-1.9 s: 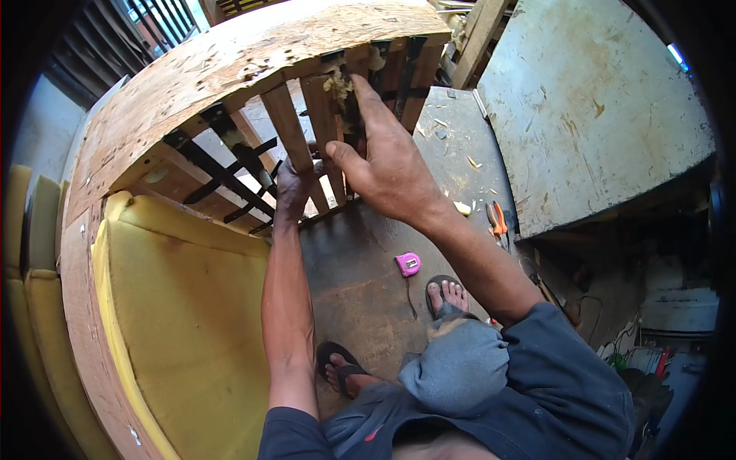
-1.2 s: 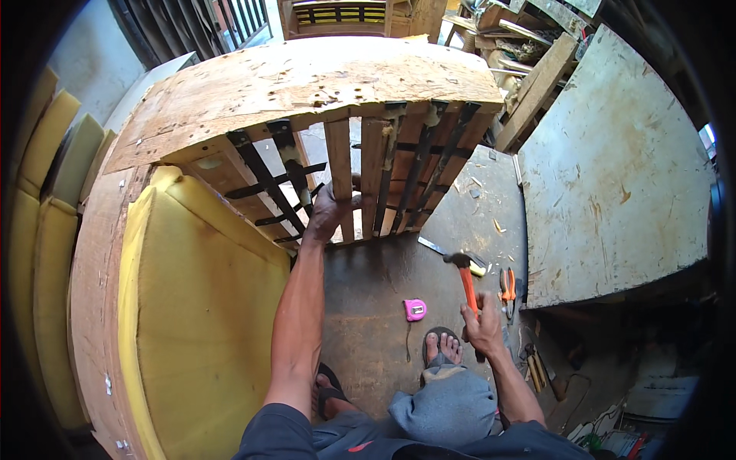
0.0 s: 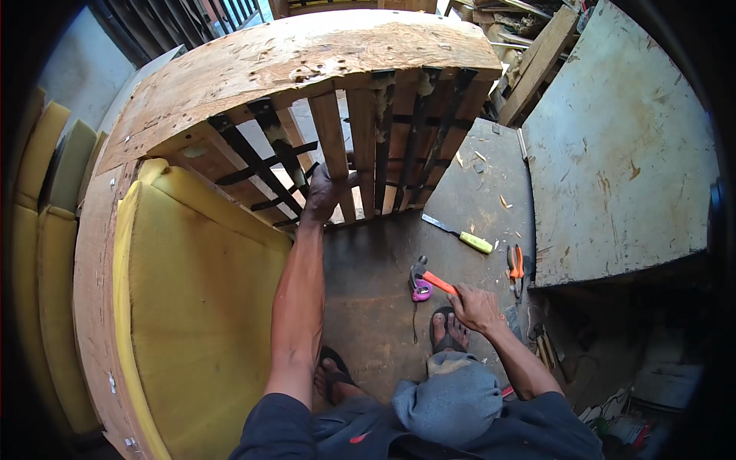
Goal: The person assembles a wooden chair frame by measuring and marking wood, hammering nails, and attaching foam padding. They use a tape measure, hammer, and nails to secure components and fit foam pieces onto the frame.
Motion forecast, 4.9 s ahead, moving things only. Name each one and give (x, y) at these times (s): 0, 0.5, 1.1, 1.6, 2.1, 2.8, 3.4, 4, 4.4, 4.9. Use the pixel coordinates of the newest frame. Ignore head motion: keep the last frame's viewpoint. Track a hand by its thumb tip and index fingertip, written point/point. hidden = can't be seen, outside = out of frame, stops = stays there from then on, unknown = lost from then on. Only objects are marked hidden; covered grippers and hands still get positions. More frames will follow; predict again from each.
orange-handled claw hammer: (440, 284) (469, 282) stops
pink tape measure: (421, 290) (421, 290) (420, 289) (397, 213) (260, 116) (269, 108) (201, 101) (193, 104) (190, 98) (199, 118)
loose wooden slat: (332, 147) (330, 152) (339, 166) stops
left hand: (365, 175)/(361, 159) (354, 175)/(344, 160) (426, 298)/(424, 279) (413, 217)/(398, 181) (285, 106)/(261, 115) (276, 100)/(249, 102) (198, 102)/(206, 87) (178, 111)/(197, 87) (184, 100)/(193, 83) (196, 115)/(203, 107)
right hand: (451, 297)/(459, 293) (488, 293)/(492, 291) (448, 262)/(448, 253) (431, 202)/(426, 191) (497, 76)/(492, 67) (524, 218)/(519, 213) (512, 361)/(512, 360) (515, 387)/(517, 389) (509, 396)/(506, 397) (511, 379)/(510, 383)

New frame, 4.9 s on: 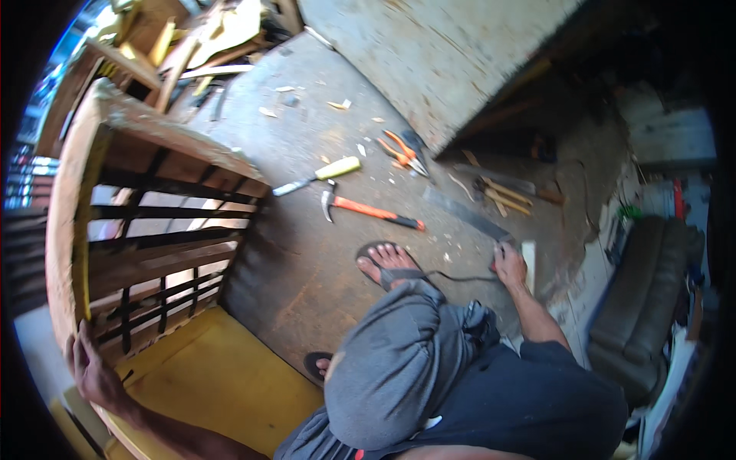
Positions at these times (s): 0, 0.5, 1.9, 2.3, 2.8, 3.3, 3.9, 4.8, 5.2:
pink tape measure: (84, 331) (91, 318) (128, 344) hidden hidden hidden hidden hidden hidden
left hand: (81, 337)/(79, 323) (92, 312)/(91, 317) (112, 312)/(132, 324) unknown
right hand: (497, 248)/(500, 249) (502, 249)/(501, 239) (532, 254)/(532, 258) (673, 242)/(646, 254) unknown

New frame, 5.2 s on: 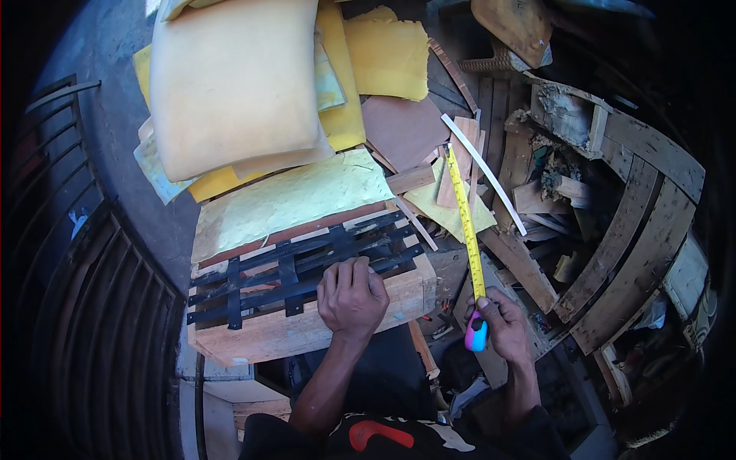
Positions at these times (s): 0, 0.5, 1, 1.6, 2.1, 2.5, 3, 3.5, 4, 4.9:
pink tape measure: (476, 332) (367, 348) (347, 184) (376, 178) (378, 180) (320, 165) (447, 343) (482, 406) (487, 407) (408, 438)
wooden chair frame with black webbing: (305, 270) (323, 257) stops
left hand: (367, 271)/(365, 260) (394, 319)/(399, 304) (355, 193)/(348, 191) (379, 188)/(374, 183) (380, 185)/(375, 183) (336, 156)/(329, 164) (459, 335)/(440, 338) (479, 405)/(478, 403) (485, 407)/(485, 406) (407, 438)/(407, 437)
right hand: (480, 300)/(472, 306) (387, 318)/(381, 308) (478, 281)/(467, 274) (421, 272)/(431, 277) (429, 273)/(435, 274) (415, 259)/(420, 258) (416, 304)/(409, 300) (402, 365)/(394, 361) (378, 358)/(371, 352) (417, 361)/(416, 356)

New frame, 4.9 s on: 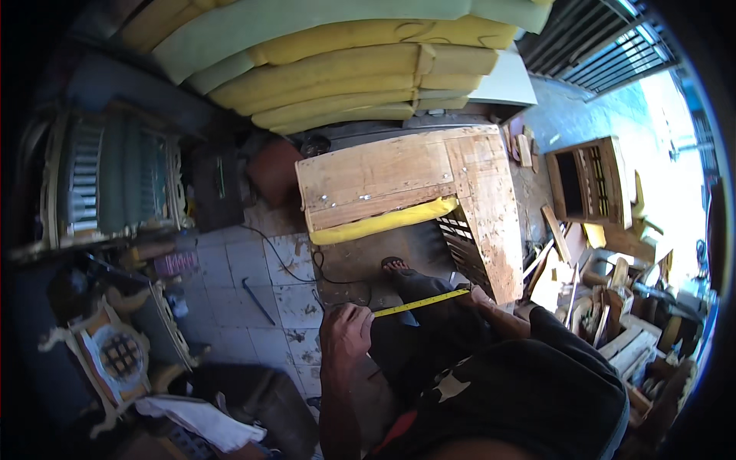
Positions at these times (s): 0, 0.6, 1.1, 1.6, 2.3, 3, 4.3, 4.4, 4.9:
pink tape measure: (363, 319) (454, 239) (490, 259) stops
short green pencil: hidden hidden hidden (458, 313) (498, 276) (492, 277) hidden hidden hidden
left hand: (371, 315)/(368, 313) (457, 251)/(455, 244) (491, 266)/(491, 256) (488, 262)/(488, 252) (487, 262)/(486, 251) (484, 258)/(483, 249) (483, 262)/(484, 253) (482, 262)/(483, 252) (476, 254)/(481, 252)
right hand: (452, 297)/(455, 293) (397, 278)/(398, 280) (402, 298)/(405, 299) (454, 306)/(461, 300) (497, 273)/(500, 271) (493, 272)/(496, 274) (488, 271)/(490, 273) stops

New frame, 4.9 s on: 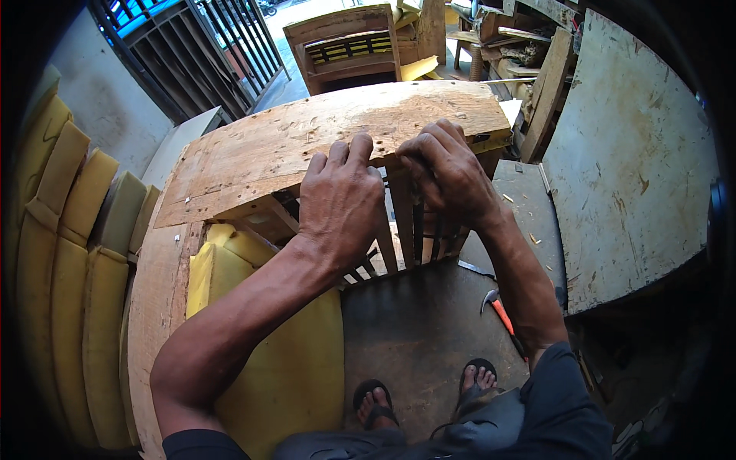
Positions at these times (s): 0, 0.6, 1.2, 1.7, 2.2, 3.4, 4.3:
pink tape measure: (375, 163) (380, 167) (380, 165) (418, 319) (400, 284) (396, 279) (395, 279)
left hand: (368, 200)/(360, 185) (367, 210)/(362, 193) (372, 209)/(363, 194) (427, 290)/(421, 284) (399, 287)/(401, 283) (401, 276)/(389, 283) (402, 277)/(391, 283)
right hand: (405, 167)/(409, 155) (405, 167)/(408, 155) (406, 169)/(409, 157) (532, 262)/(524, 258) (509, 328)/(508, 326) (414, 276)/(416, 272) (413, 277)/(415, 274)

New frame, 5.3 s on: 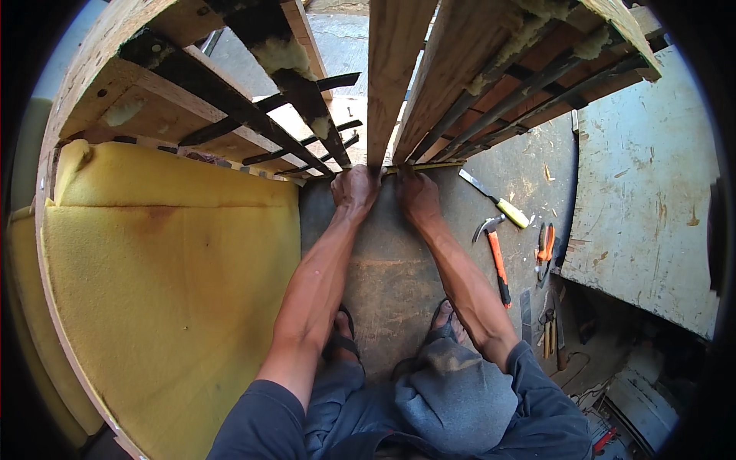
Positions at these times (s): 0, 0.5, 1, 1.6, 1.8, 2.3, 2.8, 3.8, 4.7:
pink tape measure: (376, 174) (376, 173) (379, 179) (385, 231) (386, 243) (386, 243) (386, 243) (386, 243) hidden
chisel with yellow-green handle: (498, 201) (498, 201) (498, 201) (498, 201) (505, 200) (399, 213) (365, 166) (492, 267) (407, 168)
loose wooden slat: (389, 80) (389, 80) (389, 80) (389, 80) (389, 80) (382, 85) (384, 78) (374, 92) (371, 79)
left hand: (386, 171)/(368, 176) (386, 170)/(369, 174) (388, 178)/(375, 180) (413, 222)/(401, 199) (415, 172)/(396, 143) (430, 140)/(392, 103) (428, 126)/(412, 121) (423, 133)/(402, 103) (410, 166)/(402, 143)
right hand: (400, 178)/(400, 167) (401, 173)/(402, 171) (409, 215)/(412, 211) (509, 221)/(521, 205) (504, 214)/(513, 200) (393, 231)/(392, 227) (334, 178)/(346, 181) (468, 281)/(454, 284) (362, 210)/(365, 198)

